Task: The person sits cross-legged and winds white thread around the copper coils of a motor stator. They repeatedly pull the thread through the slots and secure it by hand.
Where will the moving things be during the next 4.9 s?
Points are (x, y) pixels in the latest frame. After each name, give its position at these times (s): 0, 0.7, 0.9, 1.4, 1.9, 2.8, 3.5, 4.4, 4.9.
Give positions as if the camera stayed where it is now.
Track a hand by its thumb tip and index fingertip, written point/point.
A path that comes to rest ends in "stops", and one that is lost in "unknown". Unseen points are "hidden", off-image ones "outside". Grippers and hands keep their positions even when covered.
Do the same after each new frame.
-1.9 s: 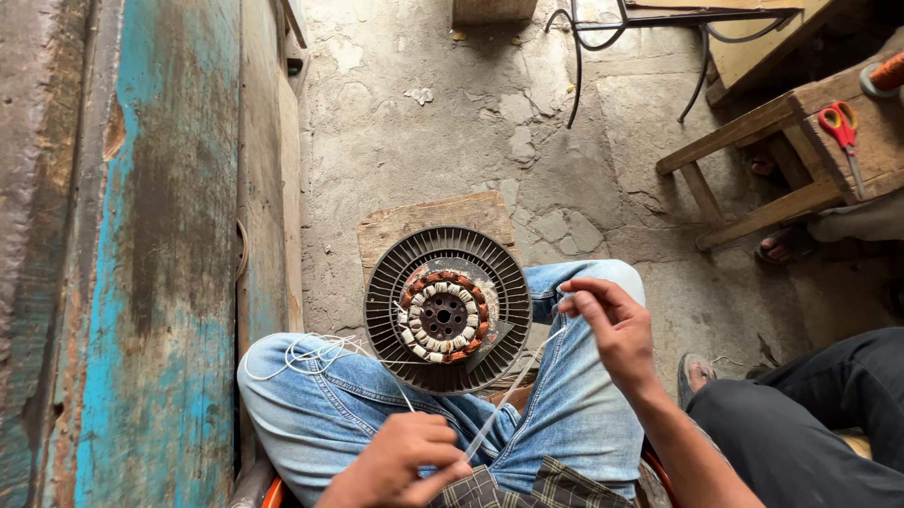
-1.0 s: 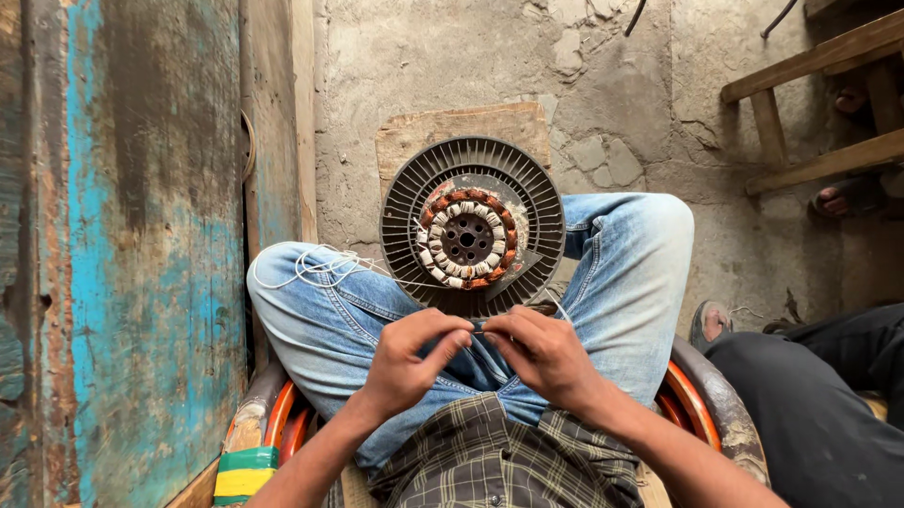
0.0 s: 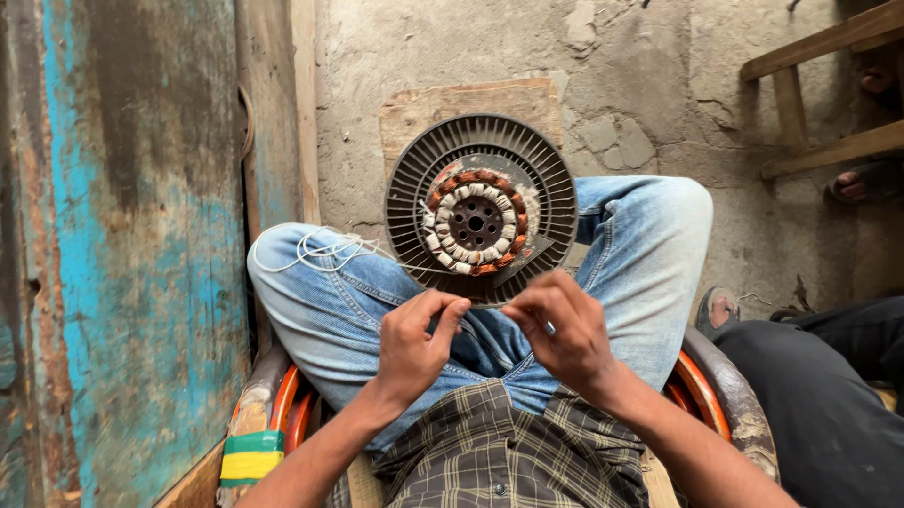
white thread: (395, 262) (392, 261) (392, 261) (391, 261) (394, 263) (406, 272) (394, 261) (463, 326) (466, 337)
left hand: (464, 303)/(460, 308) (448, 290)/(445, 286) (448, 289)/(445, 286) (450, 292)/(448, 290) (452, 295)/(444, 288) (464, 295)/(462, 284) (441, 282)/(441, 275) (491, 376)/(494, 353) (485, 446)/(490, 445)
right hand: (501, 309)/(516, 300) (498, 280)/(512, 281) (494, 288)/(508, 287) (503, 287)/(518, 289) (511, 270)/(516, 273) (474, 270)/(477, 260) (485, 255)/(485, 246) (481, 397)/(463, 384) (507, 401)/(490, 355)

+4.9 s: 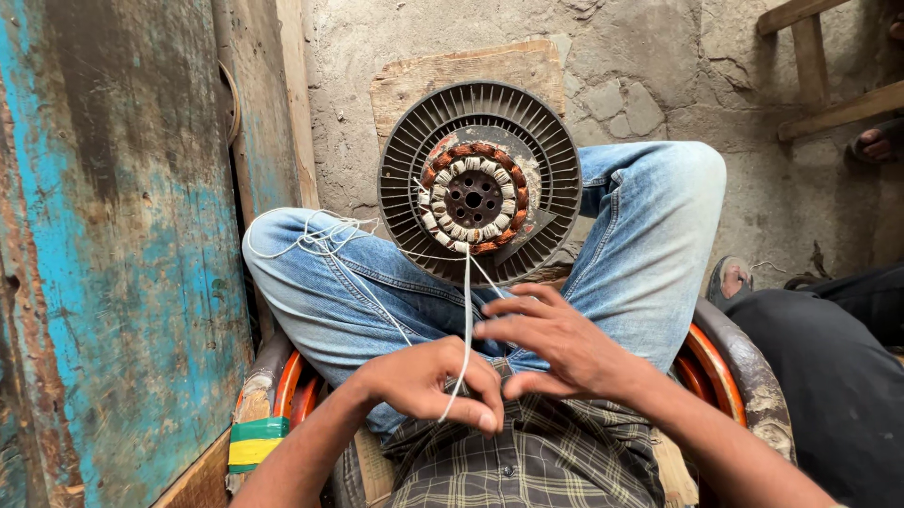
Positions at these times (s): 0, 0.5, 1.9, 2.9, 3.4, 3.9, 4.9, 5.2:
white thread: (468, 317) (487, 254) (527, 235) (555, 235) (489, 261) (561, 221) (557, 232) (486, 259)
left hand: (489, 428)/(495, 426) (463, 286)/(481, 286) (473, 300)/(475, 284) (474, 300)/(473, 287) (478, 308)/(485, 286) (467, 296)/(460, 284) (465, 299)/(464, 285) (472, 301)/(470, 285)
right hand: (512, 381)/(493, 335) (792, 223)/(769, 199) (675, 202)/(681, 198) (877, 153)/(903, 136) (528, 266)/(536, 259) (749, 210)/(763, 204) (799, 137)/(809, 134) (519, 263)/(535, 238)

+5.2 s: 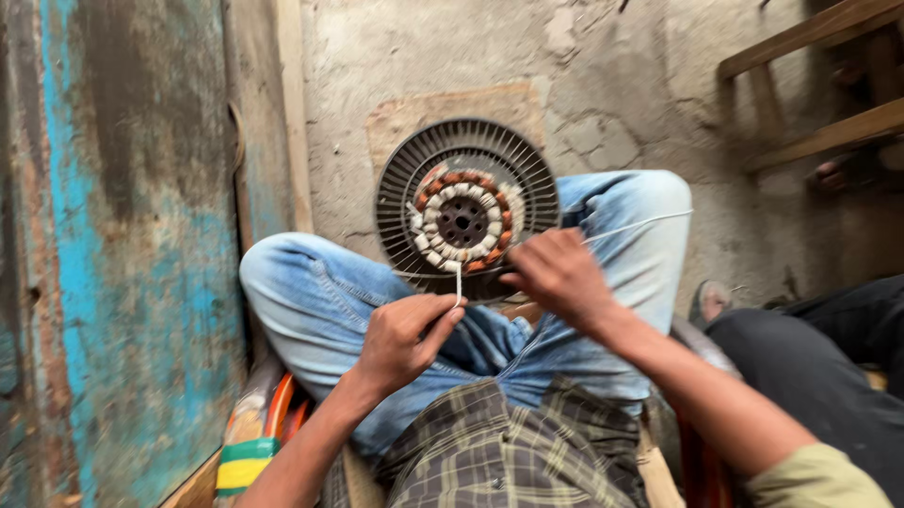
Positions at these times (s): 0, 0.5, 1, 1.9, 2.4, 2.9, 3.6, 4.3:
white thread: (473, 275) (547, 244) (473, 274) (451, 278) (449, 276) (449, 276) (486, 255) (478, 240)
left hand: (460, 313)/(459, 298) (457, 312)/(456, 299) (459, 313)/(459, 299) (440, 293)/(441, 281) (438, 289)/(443, 277) (448, 296)/(451, 281) (451, 275)/(454, 259) (449, 283)/(462, 259)
right hand: (505, 280)/(519, 256) (779, 161)/(784, 150) (525, 267)/(532, 264) (483, 290)/(483, 273) (469, 279)/(457, 264) (464, 298)/(457, 281) (468, 276)/(470, 268) (469, 261)/(473, 256)

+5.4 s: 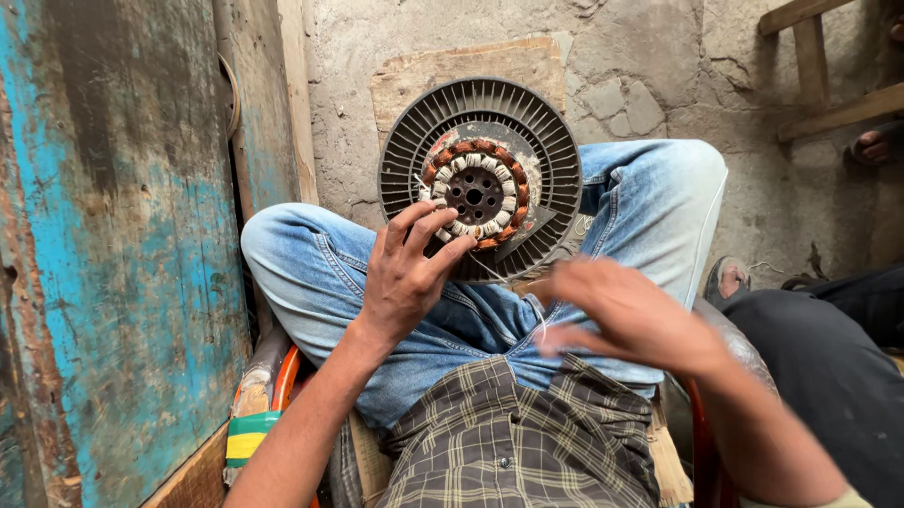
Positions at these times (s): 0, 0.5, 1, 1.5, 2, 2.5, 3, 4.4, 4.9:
white thread: (516, 289) (479, 267) (471, 269) (467, 271) (497, 300) (493, 235) (470, 235) (454, 258) (447, 280)
left hand: (454, 254)/(472, 236) (454, 251)/(467, 231) (462, 255)/(466, 236) (459, 259)/(459, 239) (485, 325)/(485, 311) (404, 263)/(415, 279) (314, 222)/(335, 244) (378, 279)/(391, 272) (478, 363)/(478, 322)
right hand: (534, 357)/(537, 300) (482, 296)/(492, 293) (480, 314)/(479, 329) (464, 328)/(472, 338) (537, 278)/(539, 286) (616, 197)/(612, 195) (590, 222)/(603, 214) (543, 256)/(544, 248) (487, 334)/(484, 317)

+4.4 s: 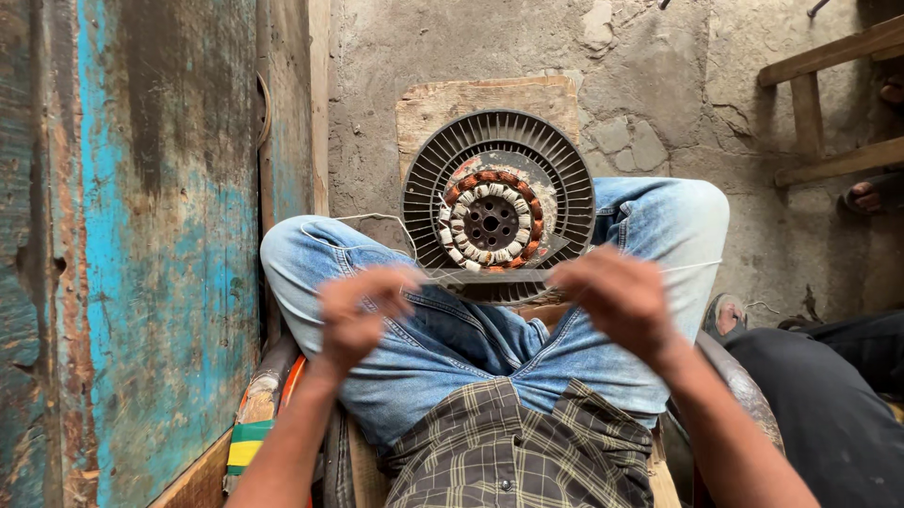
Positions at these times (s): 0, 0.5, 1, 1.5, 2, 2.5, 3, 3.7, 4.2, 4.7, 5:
white thread: (473, 278) (464, 298) (479, 220) (477, 299) (444, 265) (476, 262) (466, 244) (441, 256) (459, 225) (480, 296) (466, 251)
left hand: (397, 293)/(410, 287) (490, 382)/(492, 341) (312, 226)/(311, 227) (420, 306)/(437, 307) (497, 356)/(498, 321) (486, 347)/(479, 295) (373, 258)/(357, 235) (413, 294)/(389, 261) (309, 236)/(287, 215) (428, 291)/(448, 294) (330, 255)/(348, 249)
right hand: (559, 281)/(561, 273) (500, 353)/(499, 337) (655, 204)/(665, 207) (542, 311)/(545, 304) (499, 344)/(509, 330) (516, 334)/(516, 334) (578, 269)/(579, 261) (563, 295)/(560, 293) (636, 235)/(638, 223) (540, 312)/(543, 303) (607, 267)/(608, 251)

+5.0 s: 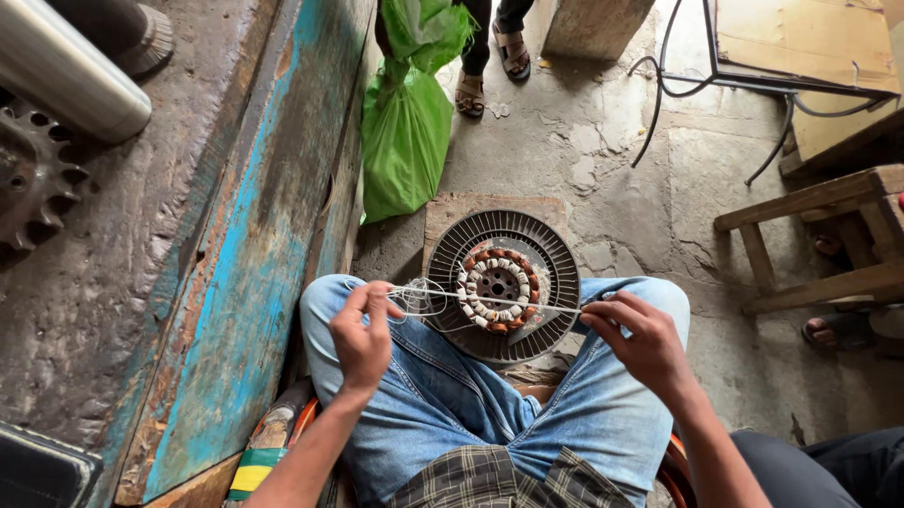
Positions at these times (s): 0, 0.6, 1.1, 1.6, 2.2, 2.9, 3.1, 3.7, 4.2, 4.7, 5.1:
white thread: (480, 298) (495, 345) (497, 364) (445, 330) (452, 329) (454, 327) (461, 323) (472, 325) (471, 322) (470, 325) (475, 331)
left hand: (376, 288)/(387, 289) (447, 369)/(444, 380) (488, 372)/(489, 350) (490, 380)/(488, 369) (479, 357)/(467, 361) (485, 365)/(475, 356) (471, 341)/(461, 319) (461, 339)/(460, 331) (459, 332)/(465, 318) (457, 330)/(461, 316) (465, 343)/(464, 335)
right hand: (589, 323)/(589, 310) (665, 274)/(665, 263) (555, 335)/(549, 313) (503, 378)/(503, 370) (505, 376)/(515, 370) (516, 359)/(523, 358) (527, 329)/(531, 329) (508, 333)/(520, 334) (511, 329)/(515, 328) (510, 306)/(514, 299) (508, 309)/(510, 302)

